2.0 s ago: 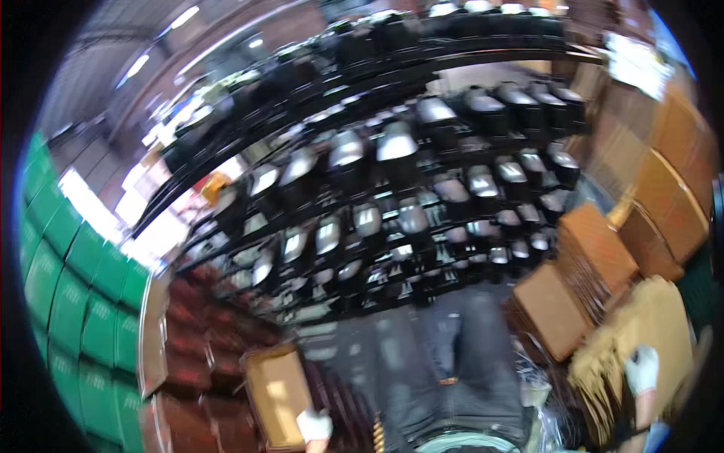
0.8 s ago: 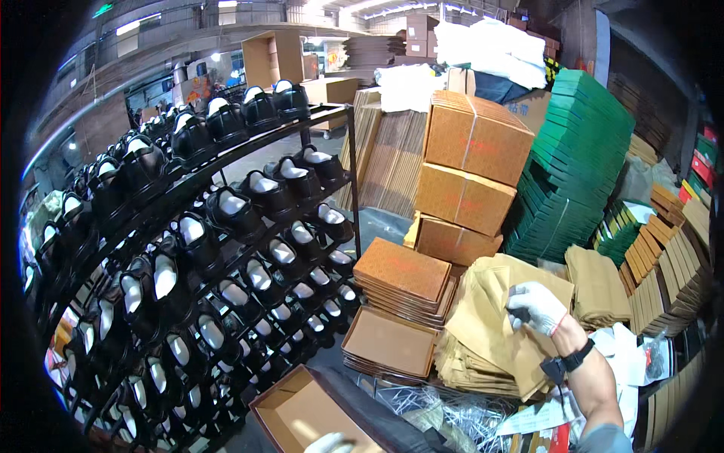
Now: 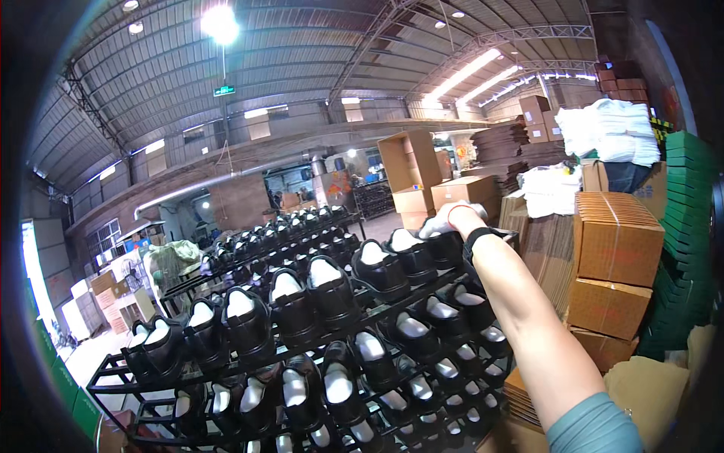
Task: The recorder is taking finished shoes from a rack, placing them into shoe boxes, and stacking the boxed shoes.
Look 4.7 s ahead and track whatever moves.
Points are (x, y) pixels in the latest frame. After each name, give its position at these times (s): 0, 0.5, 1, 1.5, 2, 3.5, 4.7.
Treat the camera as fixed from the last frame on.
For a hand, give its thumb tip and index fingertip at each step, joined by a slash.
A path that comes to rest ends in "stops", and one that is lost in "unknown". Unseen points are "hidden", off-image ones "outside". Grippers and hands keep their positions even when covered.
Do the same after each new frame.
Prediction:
orange patterned box lid: (522, 447) (522, 447) (518, 447) (516, 448) (513, 448) outside hidden
pair of black leather shoes: (450, 243) (490, 261) outside outside outside hidden hidden
brown paper shoe bag: (645, 396) (645, 396) (645, 396) (645, 396) (645, 396) (632, 417) outside
right hand: (424, 240)/(442, 219) (507, 261)/(509, 268) outside outside outside (590, 449)/(598, 440) (376, 250)/(398, 229)

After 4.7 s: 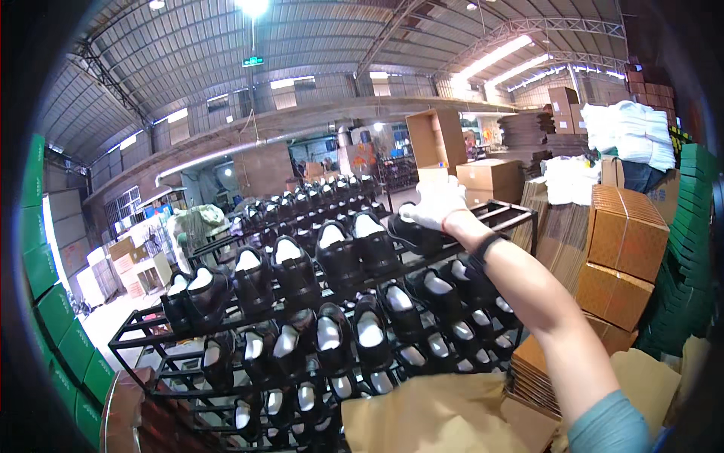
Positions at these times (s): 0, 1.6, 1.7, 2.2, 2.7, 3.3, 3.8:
orange patterned box lid: (529, 422) (529, 422) (524, 423) (509, 426) (527, 386) (449, 432) (480, 424)
pair of black leather shoes: (421, 230) outside outside outside outside hidden hidden
brown paper shoe bag: (430, 417) outside outside (399, 443) outside hidden hidden
left hand: outside outside outside outside/(399, 442) outside (416, 444)/(394, 419) (451, 427)/(428, 405)
right hand: (409, 215)/(427, 199) (418, 441)/(385, 425) (416, 427)/(396, 404) outside (558, 403)/(548, 409) (473, 430)/(474, 390) (506, 409)/(501, 383)

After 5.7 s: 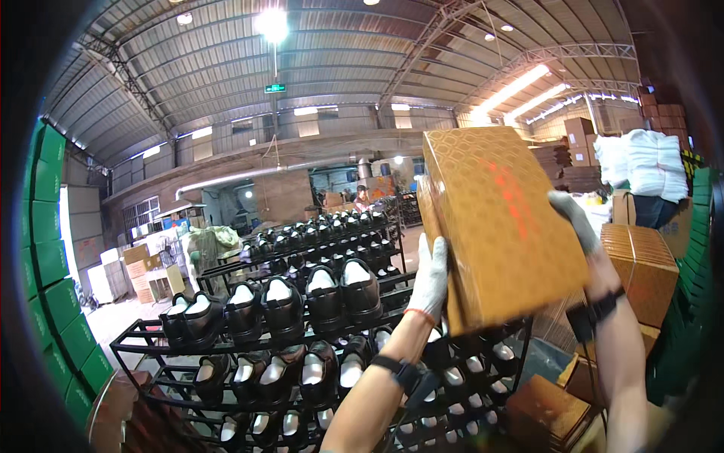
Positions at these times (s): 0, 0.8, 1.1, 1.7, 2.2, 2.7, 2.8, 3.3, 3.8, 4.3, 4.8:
dark red shoe box: (436, 243) (472, 266) stops
dark red shoe box: (452, 283) (470, 217) stops
orange patterned box lid: (503, 224) (466, 191) stops
pair of black leather shoes: (342, 294) (342, 294) (342, 294) (342, 294) (342, 294) (326, 300) (339, 299) outside outside outside outside
brown paper shoe bag: hidden (626, 436) (623, 444) (624, 452) outside outside outside outside outside outside outside
left hand: (440, 240)/(445, 231) outside outside outside outside outside outside outside outside outside outside
right hand: (596, 255)/(573, 257) (600, 452)/(611, 441) outside outside (421, 406)/(427, 390) (310, 297)/(335, 284) (326, 293)/(345, 287) outside outside outside outside/(413, 433)

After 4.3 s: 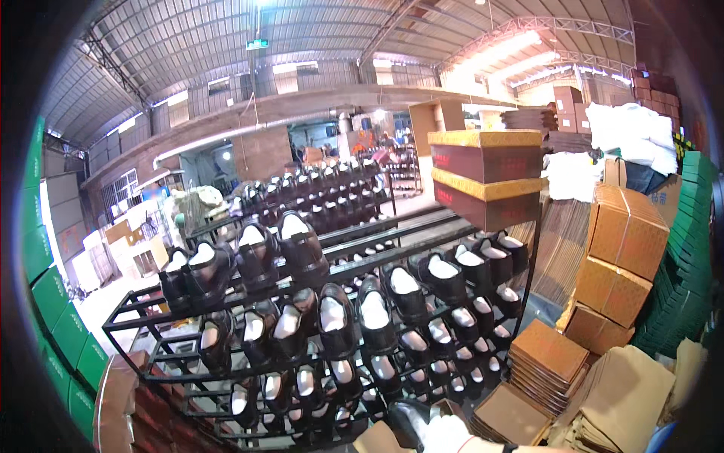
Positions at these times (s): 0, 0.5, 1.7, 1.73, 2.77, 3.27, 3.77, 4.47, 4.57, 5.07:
dark red shoe box: (435, 437) (435, 437) (435, 437) (435, 437) outside hidden hidden (476, 118) stops
orange patterned box lid: (512, 414) (512, 414) (512, 414) (512, 414) outside (460, 433) (544, 222) (472, 92) stops
pair of black leather shoes: (416, 421) (431, 402) (451, 452) (451, 452) hidden hidden hidden hidden hidden hidden
brown paper shoe bag: (379, 439) (388, 446) outside outside hidden hidden hidden hidden hidden hidden
left hand: outside outside (444, 448)/(421, 430) (441, 444)/(421, 428) outside (426, 434)/(423, 423) (545, 300)/(507, 226) (430, 345)/(424, 313) (355, 450)/(330, 431) outside
right hand: outside/(414, 414) (443, 436)/(454, 371) (459, 382)/(461, 400) (473, 375)/(470, 391) outside/(506, 440) (485, 431)/(490, 401) (599, 258)/(569, 250) (589, 206)/(585, 190) (614, 305)/(612, 292) (607, 419)/(609, 419)

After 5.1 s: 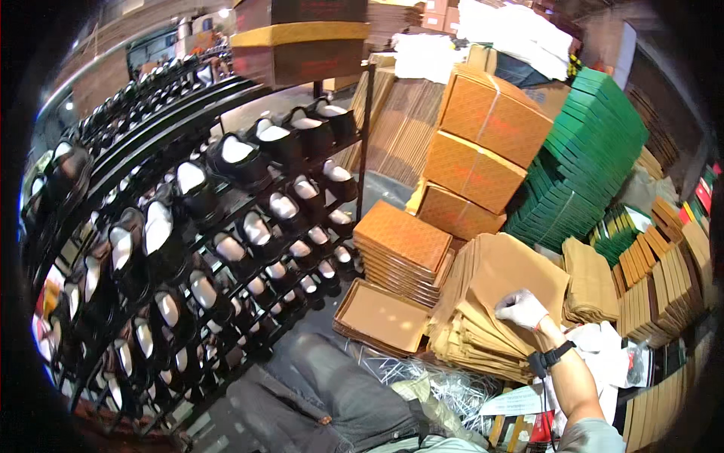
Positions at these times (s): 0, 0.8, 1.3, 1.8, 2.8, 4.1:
orange patterned box lid: (382, 316) (382, 316) (382, 316) (382, 316) (378, 305) (309, 352)
pair of black leather shoes: (48, 190) (48, 190) (55, 202) (204, 246) hidden hidden
brown paper shoe bag: (515, 283) (291, 368) (248, 376) (265, 399) (265, 374) hidden
left hand: outside (289, 399)/(295, 395) (282, 427)/(280, 423) (249, 442)/(244, 430) (319, 373)/(290, 339) (299, 378)/(290, 355)
right hand: (498, 313)/(499, 311) (133, 281)/(139, 246) unknown

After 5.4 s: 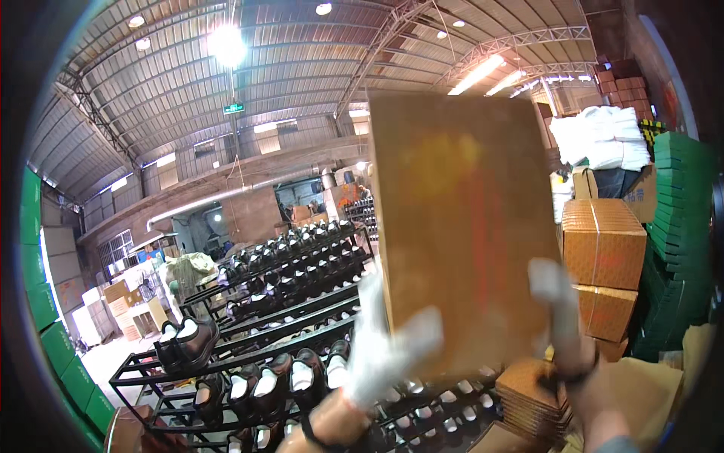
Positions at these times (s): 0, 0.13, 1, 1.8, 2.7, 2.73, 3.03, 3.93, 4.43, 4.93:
dark red shoe box: hidden (464, 159) hidden hidden (371, 138) (371, 138) (371, 138) hidden hidden hidden
orange patterned box lid: (466, 232) (444, 84) hidden hidden (365, 112) (365, 112) (365, 112) hidden hidden hidden
pair of black leather shoes: (185, 343) (185, 343) (185, 343) (185, 343) (185, 343) (185, 343) (191, 343) (393, 438) outside outside
brown paper shoe bag: (645, 396) (643, 399) (630, 413) (605, 438) outside outside outside outside outside outside
left hand: (454, 322)/(428, 248) (408, 112)/(378, 92) outside outside outside outside outside outside outside outside
right hand: (560, 269)/(532, 258) (510, 83)/(483, 88) (610, 450)/(619, 437) (576, 433)/(572, 434) (226, 355)/(230, 325) (200, 337)/(211, 313) (167, 337)/(193, 322) outside outside outside

